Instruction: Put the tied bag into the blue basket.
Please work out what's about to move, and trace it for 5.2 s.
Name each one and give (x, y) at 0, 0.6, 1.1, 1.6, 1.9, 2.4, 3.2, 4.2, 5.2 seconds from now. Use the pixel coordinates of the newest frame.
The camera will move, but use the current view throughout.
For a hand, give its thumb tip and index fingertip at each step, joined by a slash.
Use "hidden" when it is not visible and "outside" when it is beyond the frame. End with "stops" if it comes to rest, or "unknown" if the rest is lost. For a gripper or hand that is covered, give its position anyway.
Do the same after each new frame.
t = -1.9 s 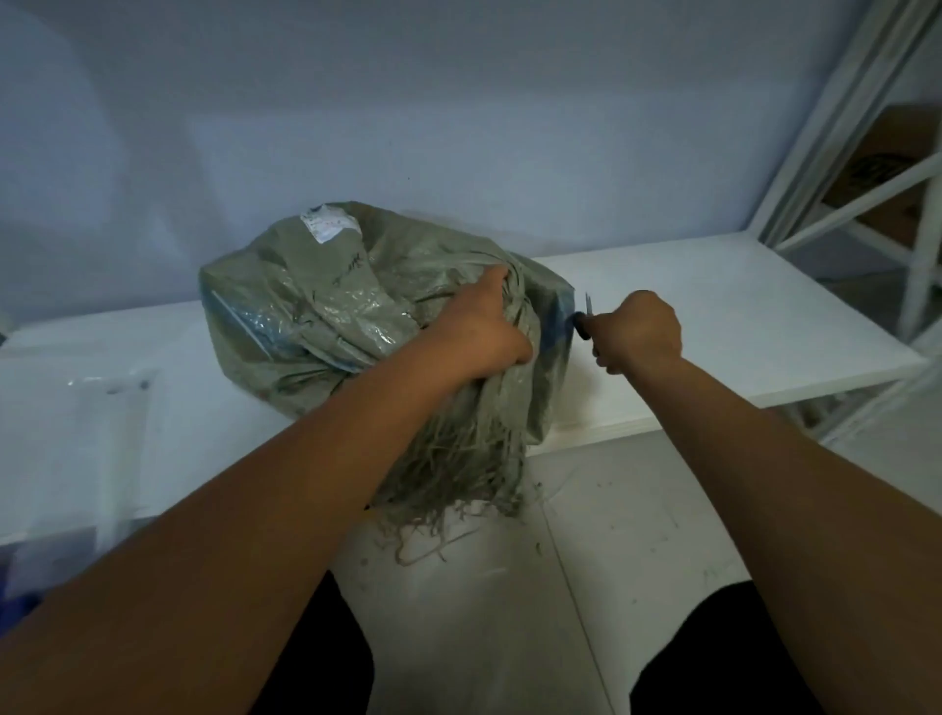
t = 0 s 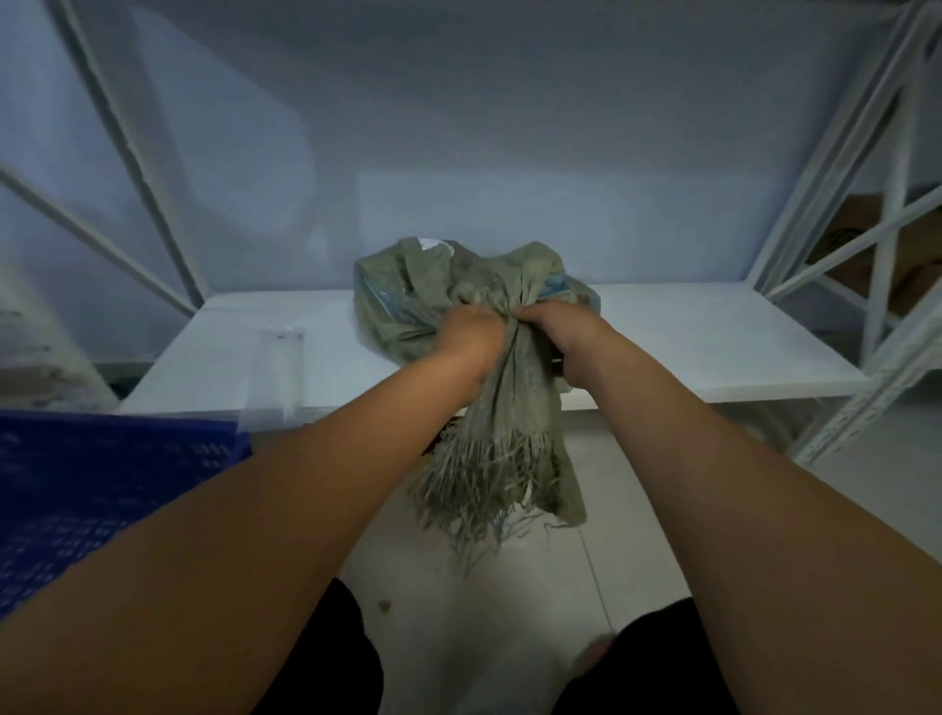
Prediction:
green woven sack: (478, 317) (462, 329) (431, 351) (391, 325) (401, 334) (414, 345) (391, 371) (418, 525) (399, 488)
left hand: (497, 320)/(510, 328) (473, 330)/(455, 254) unknown
right hand: (511, 310)/(517, 319) (479, 289)/(480, 281) (455, 292)/(449, 287) (447, 312)/(428, 308) (457, 358)/(484, 299) (385, 375)/(455, 258) (400, 310)/(420, 299) (378, 436)/(384, 421) (393, 400)/(405, 379)

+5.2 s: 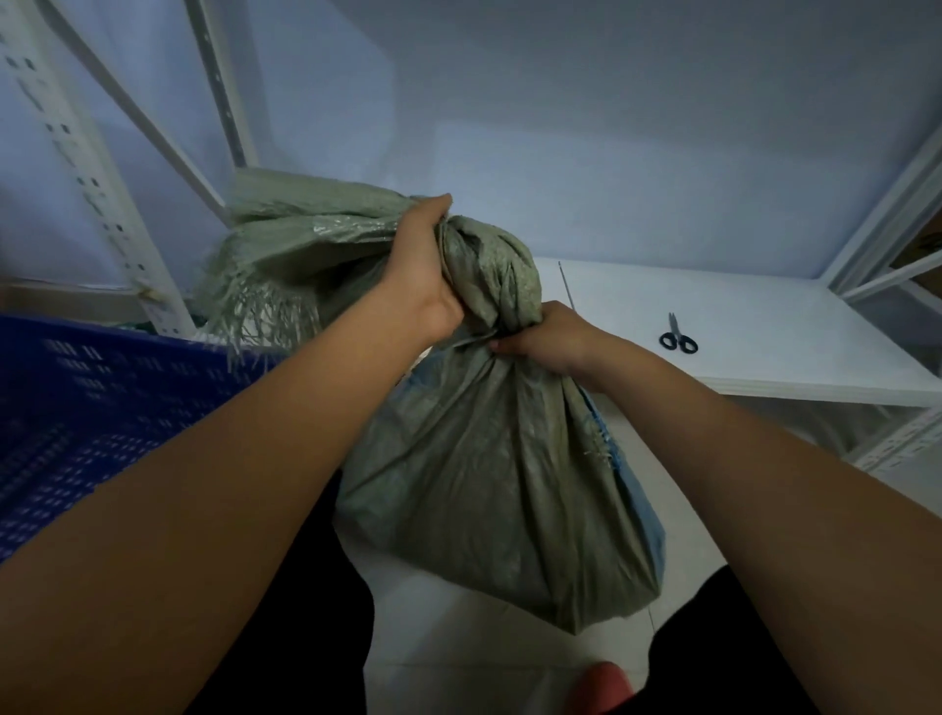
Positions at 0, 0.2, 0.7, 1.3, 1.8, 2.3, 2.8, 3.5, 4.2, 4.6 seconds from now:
green woven sack: (493, 435) (482, 451) (467, 458) (483, 478) (484, 492) (493, 503) (498, 528) (490, 516) (502, 495) (513, 494)
left hand: (462, 203)/(500, 233) (473, 228)/(479, 246) (480, 309)/(466, 310) (481, 260)/(483, 269) (478, 261)/(477, 266) (392, 231)/(382, 233) (251, 264)/(236, 270) (470, 349)/(492, 325) (522, 433)/(537, 399) (535, 415)/(537, 394)
right hand: (490, 349)/(498, 331) (473, 362)/(483, 342) (459, 400)/(459, 343) (487, 352)/(477, 330) (474, 344)/(468, 328) (499, 377)/(497, 369) (559, 403)/(568, 406) (468, 376)/(483, 366) (547, 312)/(532, 334) (551, 289)/(535, 322)

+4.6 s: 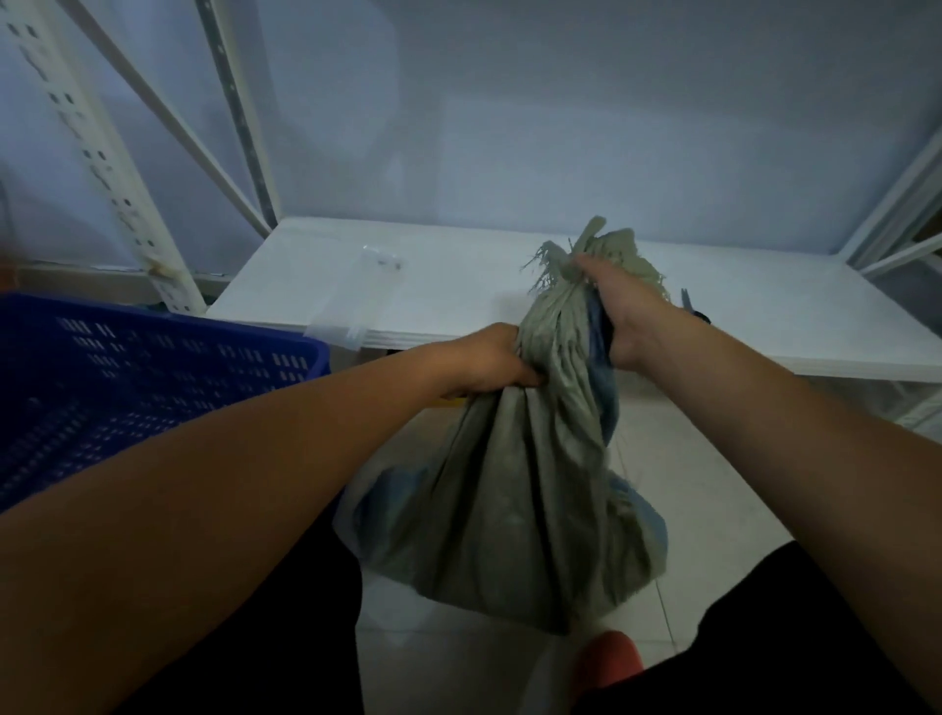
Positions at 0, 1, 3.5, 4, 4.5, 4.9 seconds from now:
green woven sack: (523, 464) (520, 382) (15, 486) (29, 483) (40, 480) (81, 480)
left hand: (544, 386)/(546, 365) (489, 174)/(501, 145) outside unknown
right hand: (561, 257)/(545, 293) (530, 201)/(507, 205) unknown

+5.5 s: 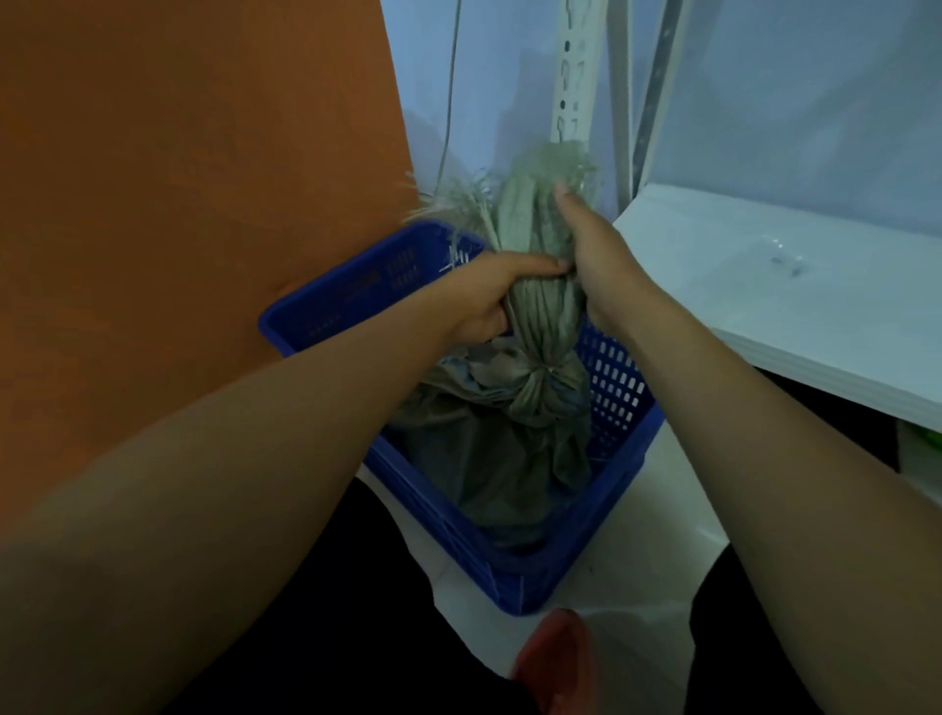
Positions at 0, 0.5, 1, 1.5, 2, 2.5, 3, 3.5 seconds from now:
green woven sack: (508, 405) (481, 410) (474, 416) (478, 446) (484, 434) (482, 430) (487, 436) (490, 430)
left hand: (567, 274)/(574, 272) (434, 214)/(433, 225) (352, 261)/(346, 232) (469, 391)/(478, 397) (464, 367)/(468, 342) (433, 336)/(444, 325) (483, 385)/(479, 329) (455, 379)/(445, 377)
right hand: (552, 184)/(537, 204) (477, 353)/(472, 307) (502, 372)/(514, 342) (494, 403)/(456, 408) (511, 377)/(509, 355) (514, 393)/(527, 359) (527, 390)/(520, 386) (539, 400)/(532, 408)

